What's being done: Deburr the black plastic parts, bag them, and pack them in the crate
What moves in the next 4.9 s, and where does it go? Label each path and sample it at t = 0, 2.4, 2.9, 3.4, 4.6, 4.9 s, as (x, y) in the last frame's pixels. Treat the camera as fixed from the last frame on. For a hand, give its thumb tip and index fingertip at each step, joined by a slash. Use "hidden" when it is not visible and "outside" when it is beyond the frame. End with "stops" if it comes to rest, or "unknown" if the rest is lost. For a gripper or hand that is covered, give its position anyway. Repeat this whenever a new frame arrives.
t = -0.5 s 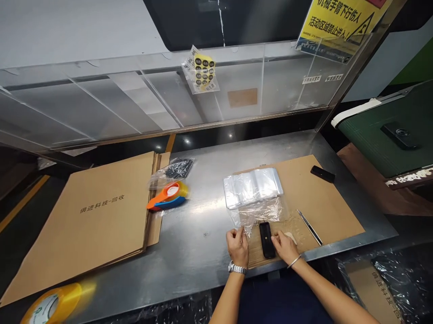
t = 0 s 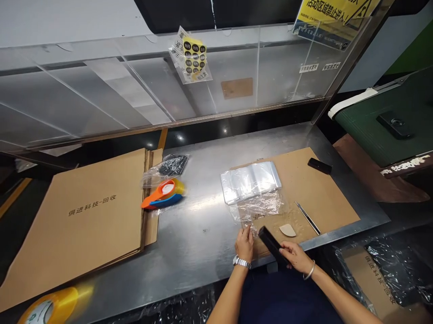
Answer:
black plastic housing: (273, 245) hidden hidden hidden (315, 195) (315, 195)
black plastic housing: (395, 125) (395, 125) (395, 125) (389, 130) (290, 258) (303, 271)
beige wedge-shaped pad: (288, 230) hidden hidden hidden (306, 231) (315, 243)
small clear plastic bag: (256, 236) hidden hidden hidden (316, 197) (316, 197)
right hand: (279, 248)/(278, 253) (375, 248)/(366, 241) outside/(431, 220) (402, 132)/(403, 128) (311, 243)/(298, 226) (316, 254)/(298, 239)

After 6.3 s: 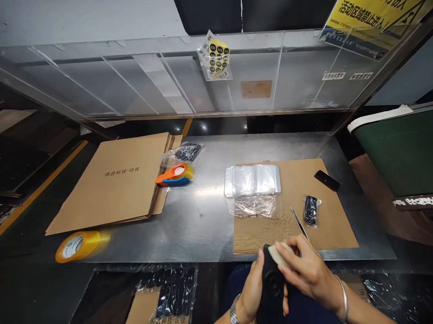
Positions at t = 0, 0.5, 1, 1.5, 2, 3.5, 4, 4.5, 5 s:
black plastic housing: (273, 281) (278, 287) (275, 280) (254, 248) (254, 246) (234, 256) (239, 256) (241, 250) (240, 249)
beige wedge-shaped pad: (279, 255) (281, 267) (291, 264) (266, 255) (260, 270) (277, 240) stops
left hand: (261, 249)/(289, 281) (276, 288)/(290, 281) (275, 294)/(291, 284) (241, 227)/(259, 229) (240, 228)/(255, 232) (224, 241)/(234, 225) (230, 232)/(242, 236) (224, 235)/(241, 227) (226, 234)/(244, 230)
right hand: (287, 268)/(275, 246) (288, 275)/(270, 253) (296, 275)/(280, 256) (273, 267)/(262, 245) (268, 282)/(254, 264) (239, 293)/(245, 252) (246, 276)/(244, 262) (250, 262)/(245, 254) (246, 258)/(243, 251)

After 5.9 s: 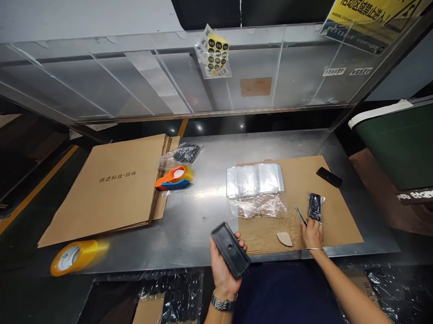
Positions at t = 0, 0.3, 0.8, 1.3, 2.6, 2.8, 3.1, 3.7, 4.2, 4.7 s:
black plastic housing: (231, 250) (233, 245) (225, 241) (215, 249) (201, 265) (198, 269) (202, 261) (214, 258) (217, 260) (219, 260)
slim metal utility knife: (304, 221) (303, 222) (263, 269) (249, 280) (241, 287) (241, 287) (251, 284) (256, 274) (258, 276) (259, 282)
left hand: (216, 238)/(226, 225) (219, 232)/(227, 217) (202, 236)/(212, 215) (187, 252)/(199, 222) (164, 295)/(173, 248) (161, 305)/(170, 253) (169, 282)/(179, 245) (189, 253)/(200, 227) (189, 258)/(203, 229) (193, 254)/(207, 228)
right hand: (303, 224)/(305, 221) (302, 223)/(301, 222) (267, 271)/(270, 278) (255, 274)/(268, 289) (262, 288)/(247, 265) (265, 287)/(247, 266) (267, 281)/(248, 260) (267, 271)/(258, 253) (270, 272)/(261, 255) (271, 276)/(263, 262)

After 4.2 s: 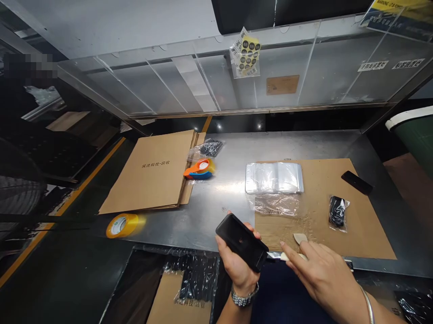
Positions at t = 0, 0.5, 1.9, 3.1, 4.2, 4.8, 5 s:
black plastic housing: (242, 242) (243, 243) (246, 236) (276, 265) (269, 262) (281, 279) (281, 278)
slim metal utility knife: (288, 257) (288, 261) (296, 282) (284, 228) (285, 249) (302, 246) (302, 245)
left hand: (219, 235)/(229, 214) (222, 233)/(232, 214) (229, 225)/(243, 213) (267, 232)/(289, 258) (256, 239)/(277, 246) (271, 245)/(298, 292) (272, 245)/(299, 291)
right hand: (293, 262)/(282, 246) (294, 266)/(284, 253) (281, 262)/(288, 286) (272, 234)/(282, 239) (275, 272)/(274, 240) (291, 254)/(283, 251) (291, 252)/(290, 255)

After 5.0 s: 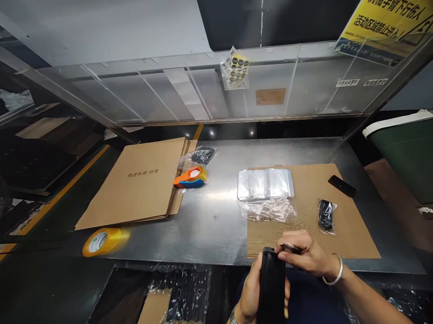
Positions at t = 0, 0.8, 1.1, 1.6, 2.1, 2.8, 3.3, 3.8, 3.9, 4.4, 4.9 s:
black plastic housing: (272, 284) (280, 273) (267, 276) (261, 256) (269, 262) (269, 259) (268, 259) (261, 245) (260, 244) (265, 235) (263, 233)
slim metal utility knife: (290, 248) (298, 255) (307, 258) (298, 257) (280, 251) (280, 241) (280, 242) (306, 241) (309, 237) (309, 232) (309, 232)
left hand: (263, 251)/(289, 295) (276, 268)/(286, 278) (241, 246)/(269, 243) (251, 248)/(245, 234) (263, 256)/(253, 235) (263, 255)/(254, 236) (267, 259)/(258, 236) unknown
right hand: (280, 256)/(280, 260) (288, 268)/(282, 265) (292, 268)/(285, 257) (305, 263)/(283, 243) (280, 256)/(275, 249) (281, 244)/(275, 240) (279, 245)/(274, 239) (304, 238)/(302, 239) (310, 237)/(307, 236) (280, 217)/(274, 214) unknown

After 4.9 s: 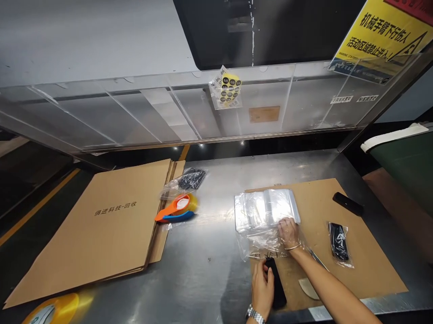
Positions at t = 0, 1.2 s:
left hand: (270, 269)/(267, 260) (271, 226)/(274, 230)

